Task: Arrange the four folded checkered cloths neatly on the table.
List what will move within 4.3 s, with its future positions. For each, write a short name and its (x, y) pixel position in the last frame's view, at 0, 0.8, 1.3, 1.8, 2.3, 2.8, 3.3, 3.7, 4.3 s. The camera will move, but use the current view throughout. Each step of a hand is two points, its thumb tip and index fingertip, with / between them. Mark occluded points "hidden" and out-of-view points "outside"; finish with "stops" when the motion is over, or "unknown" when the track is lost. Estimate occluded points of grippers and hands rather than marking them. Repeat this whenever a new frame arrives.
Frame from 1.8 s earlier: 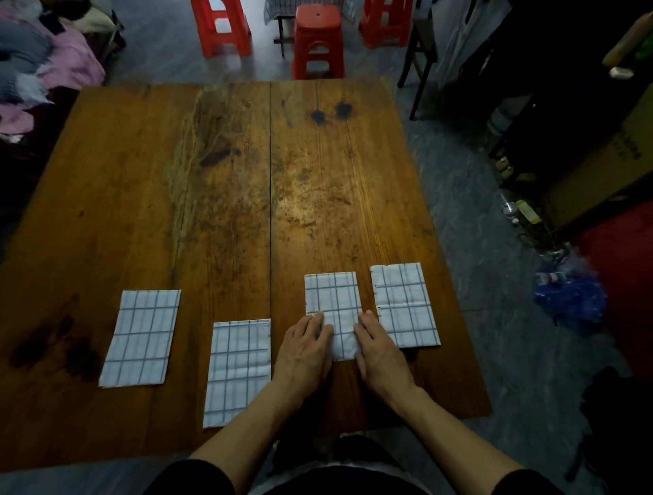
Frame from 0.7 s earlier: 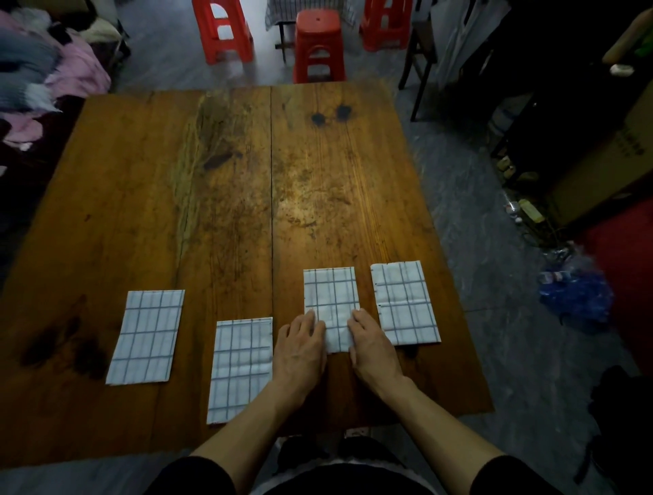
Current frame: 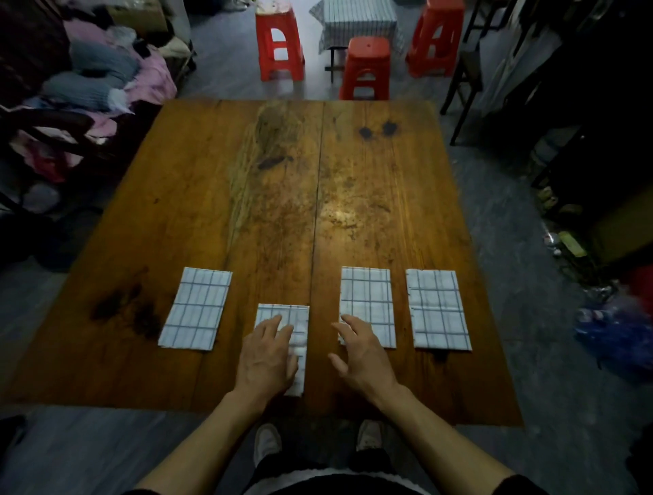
folded checkered cloth: (281, 347) (276, 345) (280, 312) (281, 296) (283, 290) (285, 291) (284, 294) stops
left hand: (295, 364)/(289, 330) (251, 397)/(257, 365) (259, 354)/(262, 328) (265, 332)/(266, 308) (267, 323)/(269, 299) (269, 331)/(270, 304) (270, 323)/(267, 293) (271, 321)/(273, 291) (227, 313)/(225, 285)
right hand: (329, 352)/(332, 317) (284, 385)/(284, 355) (289, 345)/(288, 320) (289, 326)/(288, 303) (290, 320)/(290, 294) (292, 326)/(292, 299) (283, 326)/(299, 291) (290, 326)/(306, 293) (242, 308)/(251, 278)

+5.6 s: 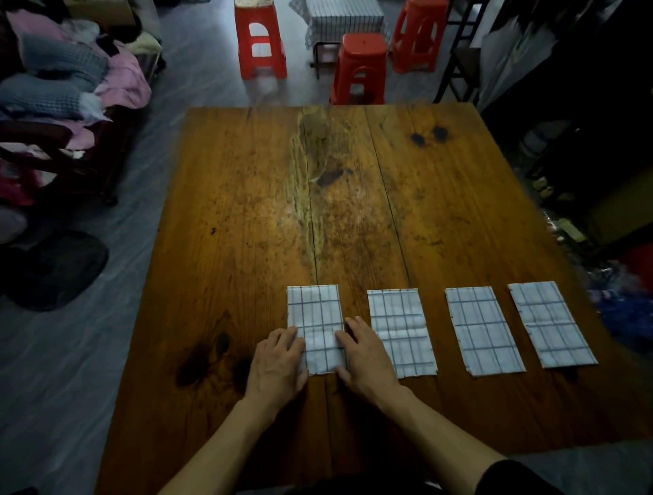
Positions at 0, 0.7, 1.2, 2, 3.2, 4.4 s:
folded checkered cloth: (316, 329) (320, 332) (326, 332) (338, 334) stops
left hand: (306, 386)/(301, 350) (310, 371)/(301, 336) (316, 370)/(306, 335) (329, 369)/(324, 329) (409, 355)/(393, 314) (487, 368)/(475, 332)
right hand: (334, 362)/(336, 324) (334, 367)/(341, 329) (341, 365)/(343, 327) (355, 367)/(356, 330) (442, 356)/(443, 321) (508, 363)/(500, 329)

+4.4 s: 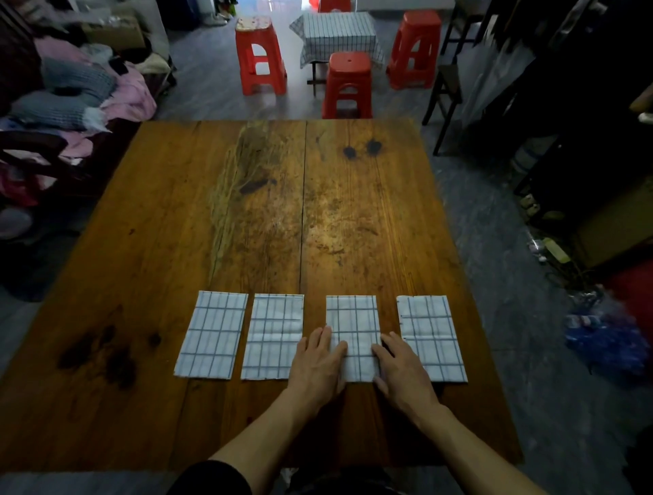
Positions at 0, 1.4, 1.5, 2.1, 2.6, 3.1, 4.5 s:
folded checkered cloth: (353, 337) (338, 334) stops
folded checkered cloth: (431, 337) (431, 337) (431, 337) (431, 337) (430, 339) (428, 338) (401, 333)
left hand: (347, 378)/(344, 340) (327, 376)/(325, 340) (327, 374)/(325, 340) (380, 357)/(379, 322) (411, 366)/(413, 324) (418, 371)/(416, 337) (388, 374)/(385, 334)
right hand: (372, 374)/(372, 340) (351, 373)/(357, 337) (352, 374)/(358, 337) (418, 356)/(425, 328) (448, 374)/(460, 332) (448, 375)/(455, 335) (420, 372)/(422, 339)

